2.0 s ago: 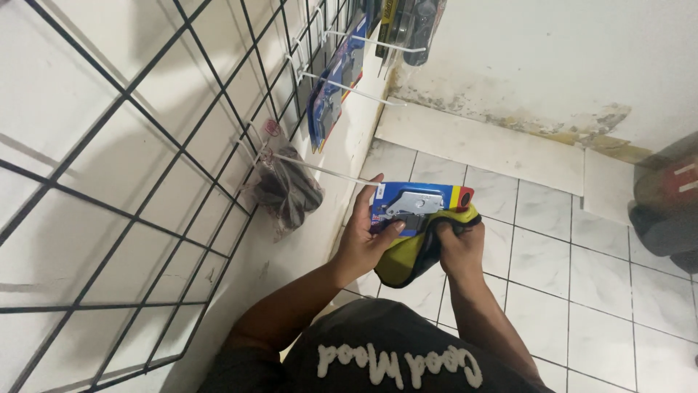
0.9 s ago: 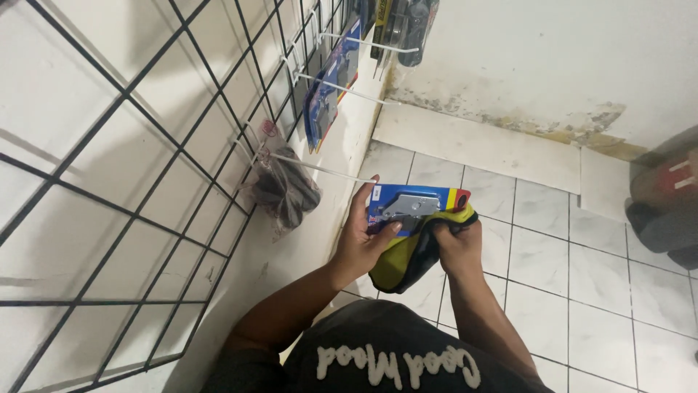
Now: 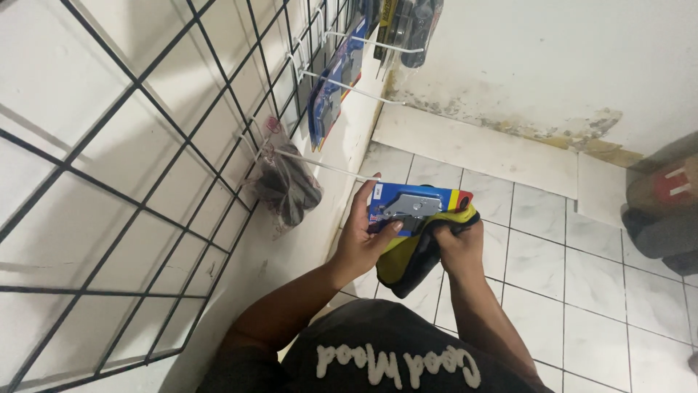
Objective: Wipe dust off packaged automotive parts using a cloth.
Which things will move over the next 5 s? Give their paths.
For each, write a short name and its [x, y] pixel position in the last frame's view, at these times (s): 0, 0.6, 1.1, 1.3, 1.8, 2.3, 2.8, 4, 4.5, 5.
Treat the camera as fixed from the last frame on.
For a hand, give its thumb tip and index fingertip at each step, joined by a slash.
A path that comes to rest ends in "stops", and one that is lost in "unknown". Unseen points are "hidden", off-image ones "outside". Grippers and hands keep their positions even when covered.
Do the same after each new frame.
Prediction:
right hand: [433, 226]/[431, 218] [437, 220]/[433, 220] [438, 222]/[433, 221] [436, 223]/[432, 221] [431, 232]/[430, 223] [427, 245]/[427, 228] [427, 241]/[428, 226] stops

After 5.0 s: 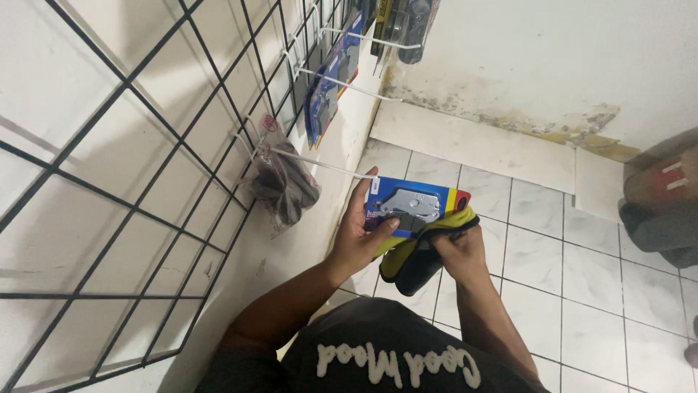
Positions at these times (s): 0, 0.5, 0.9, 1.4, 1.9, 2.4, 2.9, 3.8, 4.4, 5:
blue brake pad package: [414, 207] [418, 211] [425, 213] [424, 214] [422, 213] [418, 207] [406, 213] [399, 197] stops
yellow and gray cloth: [422, 253] [423, 254] [427, 257] [427, 256] [424, 255] [422, 255] [417, 255] [399, 246] [400, 243] [398, 248]
left hand: [394, 222]/[372, 167] [398, 227]/[374, 169] [400, 229]/[385, 173] [401, 229]/[386, 173] [399, 227]/[382, 172] [396, 222]/[381, 160] [389, 231]/[394, 174] [388, 213]/[350, 163] [391, 218]/[364, 161] [392, 217]/[363, 161]
right hand: [430, 236]/[427, 224] [444, 225]/[438, 223] [448, 220]/[439, 220] [448, 223]/[443, 219] [441, 221]/[438, 217] [445, 217]/[441, 213] [436, 235]/[434, 226] [419, 224]/[417, 219] stops

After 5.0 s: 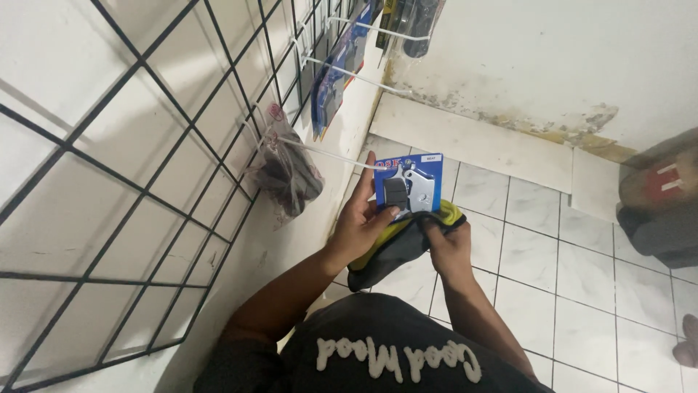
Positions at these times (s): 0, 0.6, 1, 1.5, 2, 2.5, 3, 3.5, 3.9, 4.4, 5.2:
blue brake pad package: [408, 193] [409, 196] [414, 200] [416, 207] [420, 208] [404, 188] [398, 189] [403, 195] stops
yellow and gray cloth: [400, 243] [403, 246] [415, 245] [425, 244] [428, 247] [420, 221] [403, 242] [414, 235] [415, 242] stops
left hand: [396, 212]/[367, 154] [394, 211]/[369, 154] [394, 213]/[382, 156] [397, 219]/[397, 161] [402, 220]/[395, 164] [400, 213]/[366, 167] [390, 212]/[364, 159] [390, 213]/[369, 160] stops
right hand: [422, 221]/[420, 213] [427, 224]/[425, 220] [430, 226]/[428, 220] [442, 220]/[441, 215] [450, 208]/[445, 207] [432, 201]/[429, 208] [418, 219]/[424, 212] [426, 222]/[430, 214] [431, 220]/[433, 213] [440, 213]/[435, 214] [428, 222]/[428, 213]

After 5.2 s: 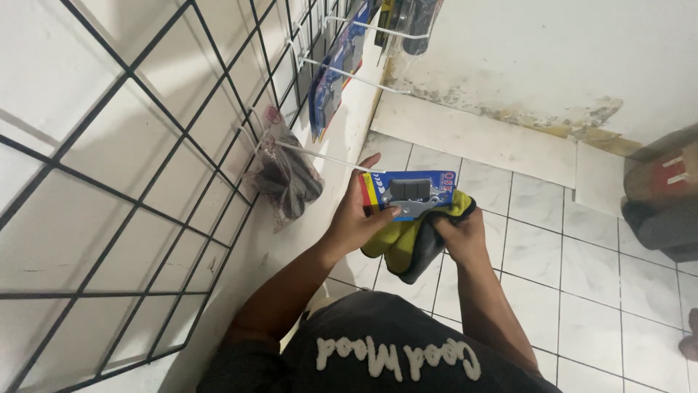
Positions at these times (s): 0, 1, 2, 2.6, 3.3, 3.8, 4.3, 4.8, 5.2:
left hand: [394, 214]/[374, 157] [397, 219]/[380, 161] [393, 222]/[366, 157] [398, 219]/[401, 205] [391, 204]/[386, 181] [395, 209]/[393, 191] [396, 209]/[387, 175] [400, 213]/[391, 189] [398, 211]/[390, 178]
right hand: [430, 218]/[430, 209] [445, 214]/[444, 206] [443, 218]/[442, 212] [428, 211]/[427, 209] [432, 211]/[430, 208] [429, 216]/[432, 208] [442, 211]/[438, 209] [429, 213]/[432, 200] [429, 211]/[426, 203]

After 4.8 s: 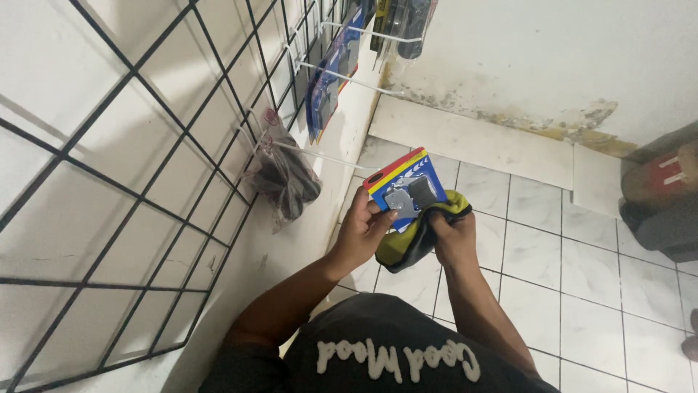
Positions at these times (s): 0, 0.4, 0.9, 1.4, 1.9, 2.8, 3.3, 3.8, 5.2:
yellow and gray cloth: [418, 235] [410, 243] [418, 239] [415, 243] [413, 243] [412, 246] [409, 247] stops
left hand: [397, 215]/[388, 191] [395, 214]/[387, 181] [389, 210]/[380, 175] [390, 212]/[379, 175] [394, 212]/[368, 164] stops
right hand: [426, 215]/[428, 203] [426, 213]/[423, 205] [422, 227]/[425, 208] [412, 230]/[420, 208] [419, 228]/[421, 213] [417, 235]/[422, 218] [420, 232]/[418, 221] [423, 228]/[421, 220] [424, 225]/[420, 222]

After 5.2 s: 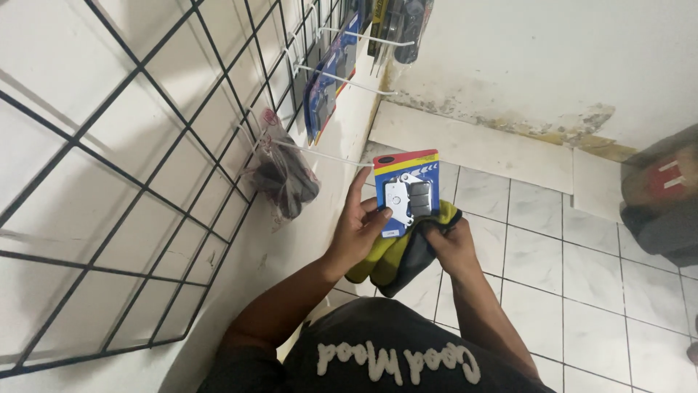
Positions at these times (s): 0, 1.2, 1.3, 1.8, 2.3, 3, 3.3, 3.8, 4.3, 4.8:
blue brake pad package: [407, 192] [419, 129] [420, 127] [414, 136] [413, 135] [424, 147] [422, 147] [427, 152] [431, 158] [423, 151]
yellow and gray cloth: [406, 252] [419, 194] [416, 193] [418, 185] [417, 191] [424, 198] [424, 201] [427, 205] [430, 208] [423, 211]
left hand: [389, 215]/[365, 166] [396, 146]/[387, 107] [396, 144]/[386, 105] [394, 151]/[384, 109] [392, 148]/[381, 106] [401, 162]/[391, 117] [399, 162]/[390, 119] [404, 168]/[396, 122] [406, 175]/[401, 132] [402, 167]/[390, 121]
right hand: [421, 227]/[418, 224] [434, 162]/[429, 165] [432, 158]/[429, 160] [435, 146]/[431, 149] [427, 165]/[426, 161] [446, 162]/[442, 160] [439, 176]/[438, 170] [443, 177]/[443, 172] [456, 173]/[452, 168] [440, 183]/[436, 180]

